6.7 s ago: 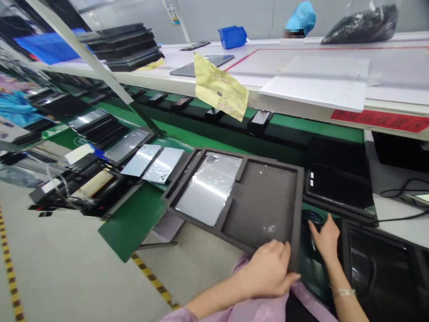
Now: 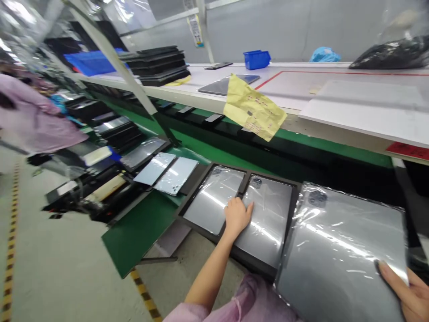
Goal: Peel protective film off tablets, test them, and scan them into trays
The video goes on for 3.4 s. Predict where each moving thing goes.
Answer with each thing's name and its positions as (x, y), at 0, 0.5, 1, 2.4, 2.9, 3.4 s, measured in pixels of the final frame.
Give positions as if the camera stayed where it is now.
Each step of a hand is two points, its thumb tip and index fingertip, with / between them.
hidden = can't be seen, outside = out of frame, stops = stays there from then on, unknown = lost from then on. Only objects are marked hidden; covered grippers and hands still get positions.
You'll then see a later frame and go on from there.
gray tablet with protective film: (345, 255) hidden hidden hidden hidden (342, 297)
gray tablet with protective film: (264, 219) (266, 215) (353, 257) hidden (339, 260) (327, 259)
left hand: (249, 202)/(241, 203) (257, 195)/(257, 190) (316, 234)/(316, 225) unknown

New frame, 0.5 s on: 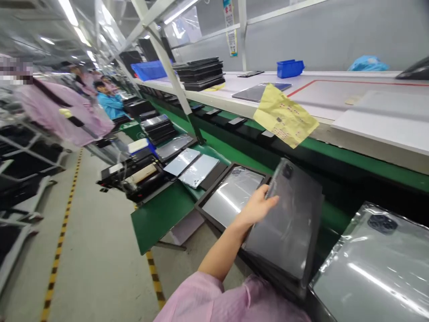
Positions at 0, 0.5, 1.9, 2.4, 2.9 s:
gray tablet with protective film: (285, 219) (386, 279) hidden (368, 279) (357, 270)
left hand: (278, 198)/(278, 193) (344, 244)/(343, 237) unknown

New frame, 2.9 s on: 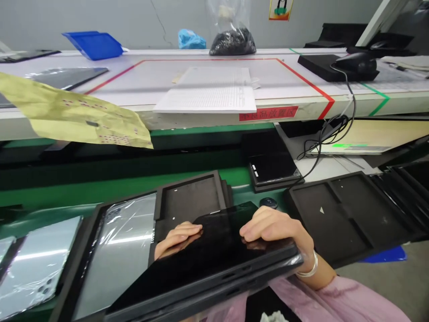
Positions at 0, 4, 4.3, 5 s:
gray tablet with protective film: (218, 288) (208, 277) (200, 253) (184, 265)
gray tablet with protective film: (204, 259) (206, 267) (198, 246) (182, 256)
left hand: (183, 248)/(184, 238) (120, 316)/(136, 291) (164, 274)/(154, 273) (166, 268)/(151, 270)

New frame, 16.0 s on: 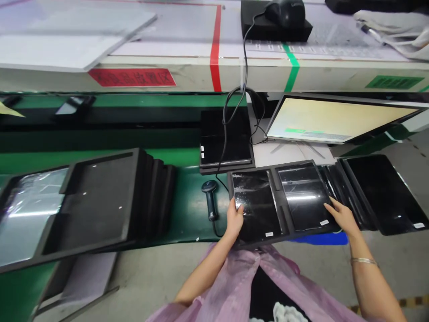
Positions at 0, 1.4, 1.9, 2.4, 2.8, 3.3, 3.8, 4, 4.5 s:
corded barcode scanner: (211, 198) (311, 266) (302, 269) (362, 258) (362, 251) (364, 251) (368, 251) (368, 249) (365, 247)
left hand: (245, 205)/(240, 197) (258, 274)/(253, 266) (255, 270)/(253, 270) (275, 262)/(275, 261) (284, 261)/(287, 259) (291, 262)/(294, 258) (293, 262)/(297, 259) (295, 261)/(298, 258) (298, 259)/(301, 256)
right hand: (324, 205)/(325, 197) (298, 265)/(298, 256) (290, 269)/(291, 262) (347, 253)/(352, 254) (350, 252)/(352, 248) (352, 252)/(352, 248) (358, 254)/(357, 249) (358, 253)/(356, 248) (355, 249)/(355, 246)

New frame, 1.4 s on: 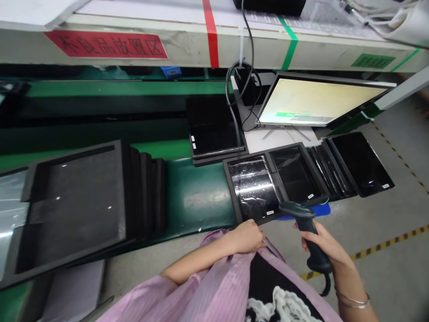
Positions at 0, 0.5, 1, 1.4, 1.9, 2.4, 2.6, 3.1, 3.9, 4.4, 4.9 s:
corded barcode scanner: (308, 231) (300, 235) (347, 216) (346, 211) (348, 211) (351, 211) (350, 209) (348, 209) (348, 208) (277, 198) (225, 191)
left hand: (264, 247)/(258, 242) (261, 244)/(259, 244) (281, 231)/(281, 231) (288, 229)/(290, 227) (294, 228)/(296, 225) (295, 228)/(299, 225) (297, 227)/(299, 224) (299, 225)/(302, 222) (310, 223)/(311, 217) (236, 206)/(241, 202) outside
right hand: (299, 231)/(297, 225) (292, 235)/(292, 231) (337, 214)/(339, 215) (338, 213)/(338, 211) (339, 213)/(339, 211) (343, 214)/(342, 211) (343, 214)/(341, 211) (341, 211)/(340, 209) (345, 213)/(340, 209) (275, 200)/(269, 198) (207, 192)/(216, 190)

